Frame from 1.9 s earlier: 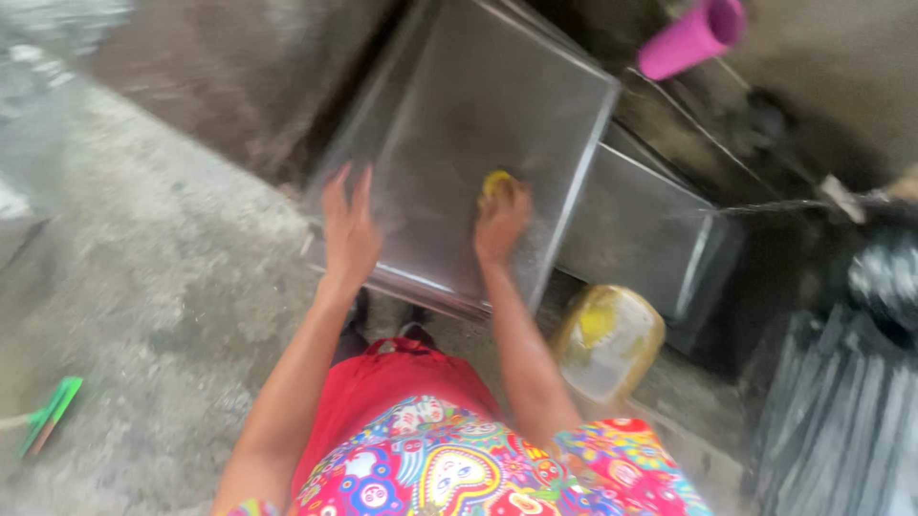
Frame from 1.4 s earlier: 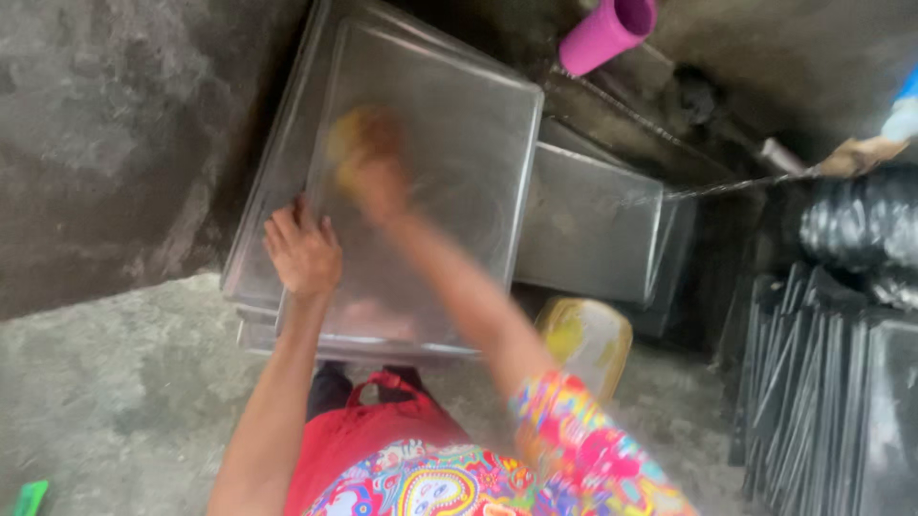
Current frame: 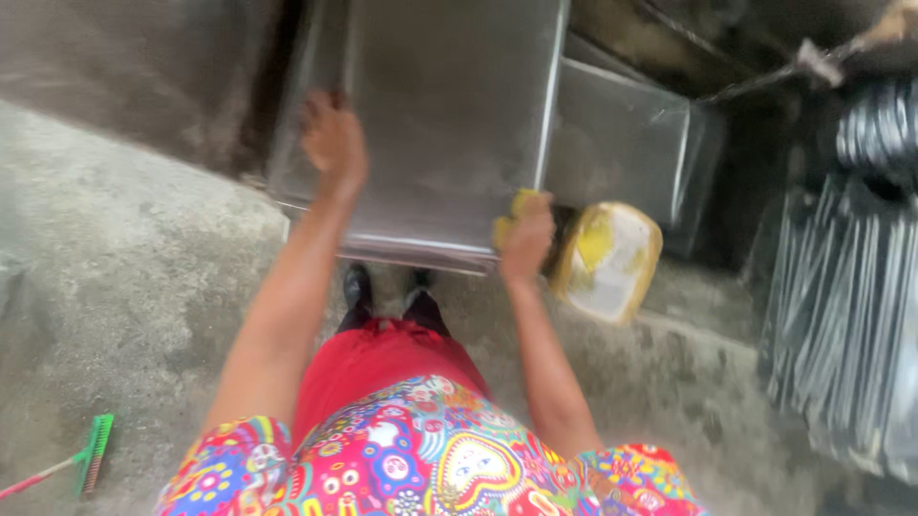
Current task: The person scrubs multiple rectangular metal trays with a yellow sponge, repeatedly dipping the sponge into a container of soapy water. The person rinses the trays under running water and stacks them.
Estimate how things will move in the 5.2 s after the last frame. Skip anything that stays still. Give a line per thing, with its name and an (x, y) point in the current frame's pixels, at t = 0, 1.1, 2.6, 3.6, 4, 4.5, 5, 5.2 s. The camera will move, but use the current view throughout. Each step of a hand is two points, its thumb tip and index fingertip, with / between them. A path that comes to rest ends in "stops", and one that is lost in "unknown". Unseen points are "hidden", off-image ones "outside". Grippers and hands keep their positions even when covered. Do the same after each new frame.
yellow sponge: (519, 215) (526, 131) (406, 224) (507, 242) (675, 236) (639, 222) (445, 184) (425, 194)
rectangular metal tray: (445, 107) (452, 116) (463, 82) (439, 84) (748, 145) (644, 153) (612, 133) (612, 133)
left hand: (343, 115)/(338, 97) (349, 162)/(337, 118) (346, 124)/(342, 108) (362, 112)/(356, 96) (632, 230)/(682, 217) (580, 244)/(620, 219) (395, 169)/(354, 133) (309, 183)/(252, 176)
right hand: (516, 219)/(535, 197) (485, 114)/(499, 87) (409, 241)/(408, 206) (518, 228)/(509, 214) (745, 251)/(709, 211) (646, 209)/(648, 207) (446, 182)/(446, 146) (432, 188)/(429, 152)

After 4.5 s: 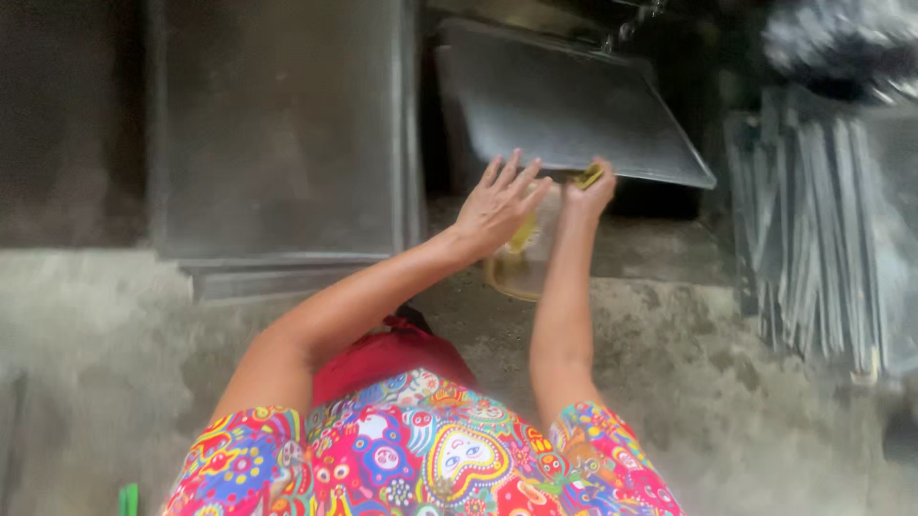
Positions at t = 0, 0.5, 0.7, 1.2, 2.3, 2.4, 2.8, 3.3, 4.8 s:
yellow sponge: (588, 176) (373, 190) (356, 205) (447, 201) (532, 214) (543, 211) (584, 208) (536, 172) (290, 59)
rectangular metal tray: (574, 107) (540, 92) stops
rectangular metal tray: (280, 122) (280, 122) (280, 122) (280, 122) (280, 122) (280, 122) (280, 122) (280, 122) (317, 45)
left hand: (513, 211)/(542, 176) (322, 188)/(273, 165) (241, 223)/(184, 230) (416, 199)/(432, 159) (514, 224)/(531, 211) (516, 218)/(531, 202) (553, 233)/(564, 220) (447, 159)/(464, 140) (255, 119)/(228, 90)
right hand: (590, 162)/(594, 160) (371, 187)/(366, 153) (359, 197)/(351, 164) (448, 197)/(456, 162) (519, 238)/(540, 212) (542, 241)/(553, 203) (571, 231)/(577, 189) (520, 189)/(532, 150) (281, 94)/(266, 39)

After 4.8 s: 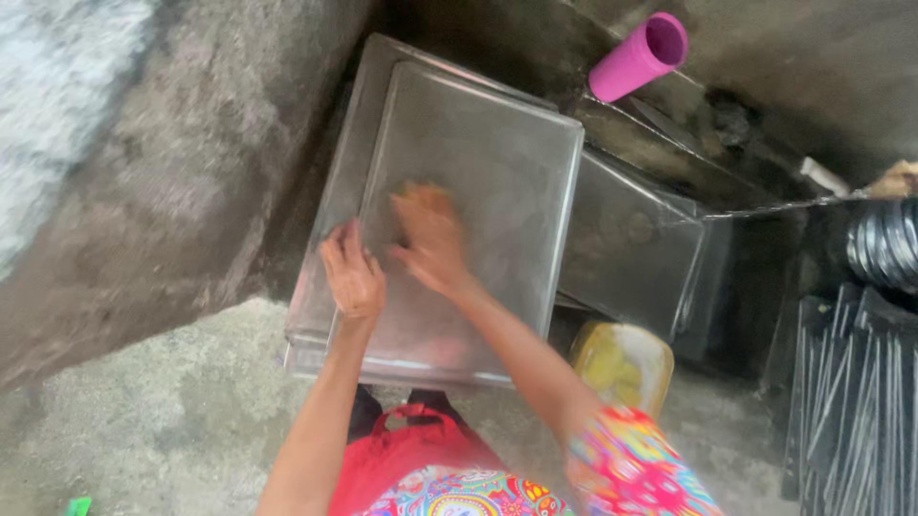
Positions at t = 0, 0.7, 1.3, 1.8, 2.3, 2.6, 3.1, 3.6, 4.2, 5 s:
yellow sponge: (422, 204) (359, 350) (638, 398) (440, 288) (436, 275) (507, 148) (471, 85) (557, 237) (580, 260) (591, 386)
rectangular metal tray: (462, 222) (469, 263) (508, 299) (478, 274) (485, 257) (496, 239) (499, 230) (492, 235) (484, 243) (433, 233)
left hand: (368, 244)/(355, 215) (356, 252)/(368, 231) (453, 364)/(423, 304) (396, 347)/(414, 296) (384, 283)/(364, 260) (391, 279)/(377, 254) (396, 270)/(385, 248) (376, 277)/(383, 258) (389, 279)/(390, 259) (368, 294)/(365, 276)
right hand: (401, 229)/(408, 183) (356, 355)/(345, 335) (637, 403)/(622, 366) (475, 318)/(474, 292) (480, 261)/(489, 241) (516, 178)/(522, 163) (467, 103)/(459, 95) (536, 246)/(539, 229) (579, 271)/(588, 244) (581, 408)/(585, 383)

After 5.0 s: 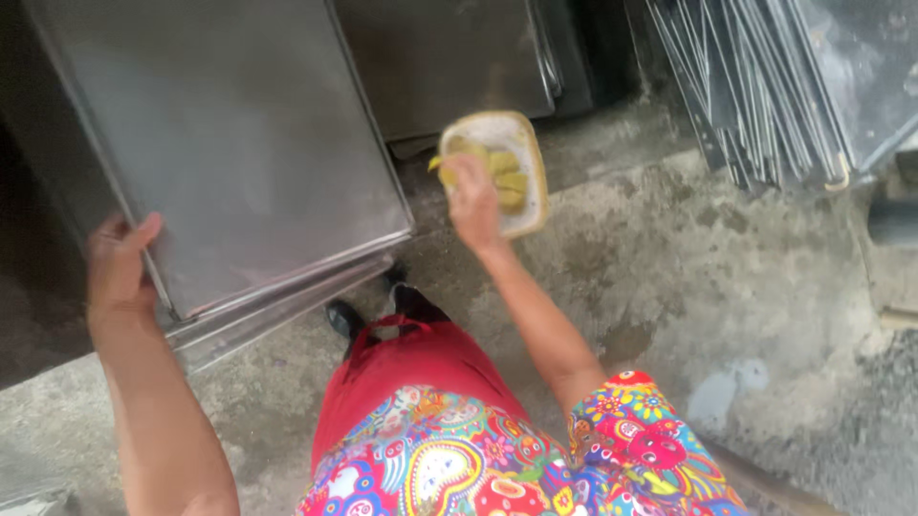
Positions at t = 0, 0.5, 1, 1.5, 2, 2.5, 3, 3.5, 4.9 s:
yellow sponge: (452, 166) (466, 193) (508, 178) (357, 142) (305, 14) (201, 105) (299, 159) (416, 163) outside
rectangular metal tray: (229, 136) (386, 75) (460, 26) stops
rectangular metal tray: (168, 142) (168, 142) (168, 142) (168, 142) (276, 116) (289, 114) (291, 115) (296, 120) (277, 103)
left hand: (161, 219)/(157, 208) (346, 152)/(363, 111) (458, 150)/(485, 114) (252, 166)/(243, 138) (176, 202)/(140, 189) (169, 202)/(129, 189) (180, 190)/(171, 189) (191, 191)/(171, 169) (203, 191)/(167, 185)
right hand: (458, 192)/(444, 166) (443, 214)/(446, 160) (503, 204)/(505, 168) (378, 166)/(370, 117) (310, 45)/(306, 6) (168, 138)/(137, 119) (293, 198)/(287, 140) (433, 180)/(432, 152) (282, 7)/outside

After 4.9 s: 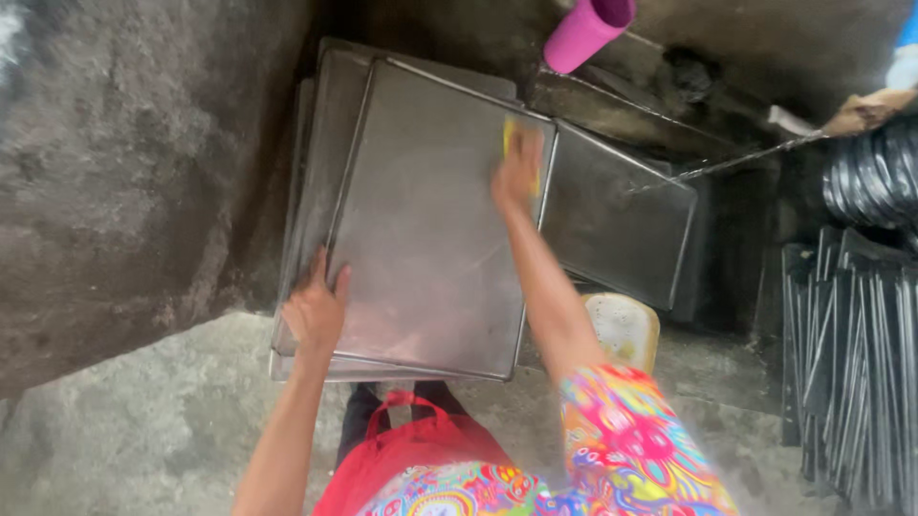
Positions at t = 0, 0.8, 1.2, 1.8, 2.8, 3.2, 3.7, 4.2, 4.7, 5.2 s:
yellow sponge: (521, 151) (374, 219) (506, 345) (386, 335) (550, 354) (589, 327) (445, 254) (493, 100) (424, 181) (372, 294)
rectangular metal tray: (433, 218) (447, 218) (454, 239) (426, 217) (634, 260) (612, 221) stops
rectangular metal tray: hidden hidden hidden hidden (375, 221) (375, 221) (404, 239) (401, 213) (410, 210) (459, 235)
left hand: (344, 271)/(319, 252) (337, 256)/(326, 246) (332, 263)/(332, 245) (310, 261)/(301, 246) (569, 274)/(598, 274) (599, 341)/(618, 333) (312, 272)/(305, 245) (326, 264)/(300, 235) (327, 267)/(302, 237) (355, 257)/(351, 238)
right hand: (484, 160)/(486, 150) (364, 224)/(355, 197) (503, 344)/(504, 319) (387, 342)/(380, 320) (535, 371)/(533, 344) (595, 332)/(598, 322) (412, 279)/(427, 240) (480, 96)/(492, 87) (383, 193)/(379, 168) (374, 307)/(379, 275)

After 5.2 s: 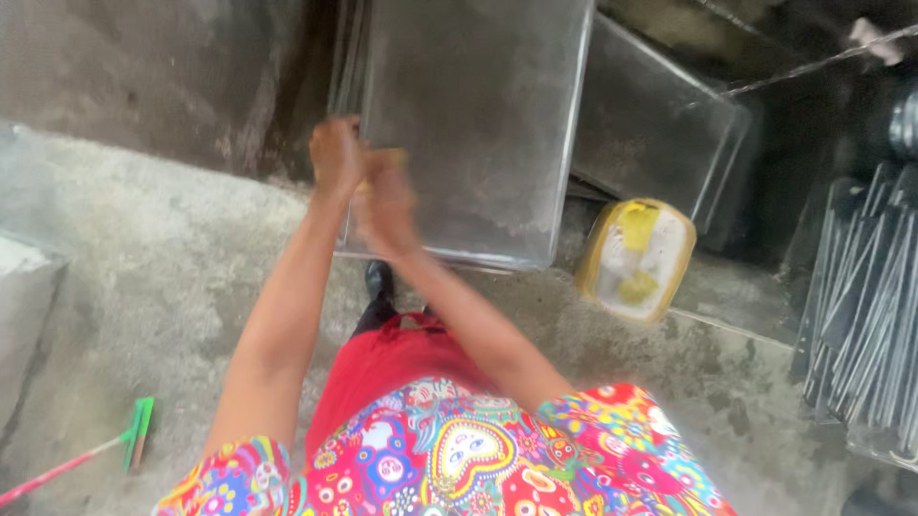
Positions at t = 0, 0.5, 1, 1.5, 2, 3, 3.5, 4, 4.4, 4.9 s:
yellow sponge: (380, 175) (521, 173) (403, 96) (509, 166) (387, 112) (354, 97) (413, 209) (476, 190) outside (539, 156)
rectangular metal tray: (466, 122) (425, 117) (395, 109) (438, 107) (441, 86) (437, 81) (464, 93) (452, 99) (466, 98) (455, 85)
left hand: (360, 140)/(355, 120) (319, 154)/(316, 149) (358, 137)/(369, 104) (345, 136)/(336, 111) (358, 111)/(340, 85) (351, 116)/(315, 85) (352, 78)/(357, 66) (334, 73)/(335, 44) (358, 93)/(361, 65) (411, 92)/(397, 58)
right hand: (382, 189)/(386, 153) (521, 197)/(525, 172) (376, 137)/(419, 77) (472, 189)/(497, 163) (401, 92)/(412, 58) (356, 112)/(346, 79) (439, 226)/(421, 210) (461, 219)/(460, 191) (548, 9)/outside (536, 167)/(564, 157)

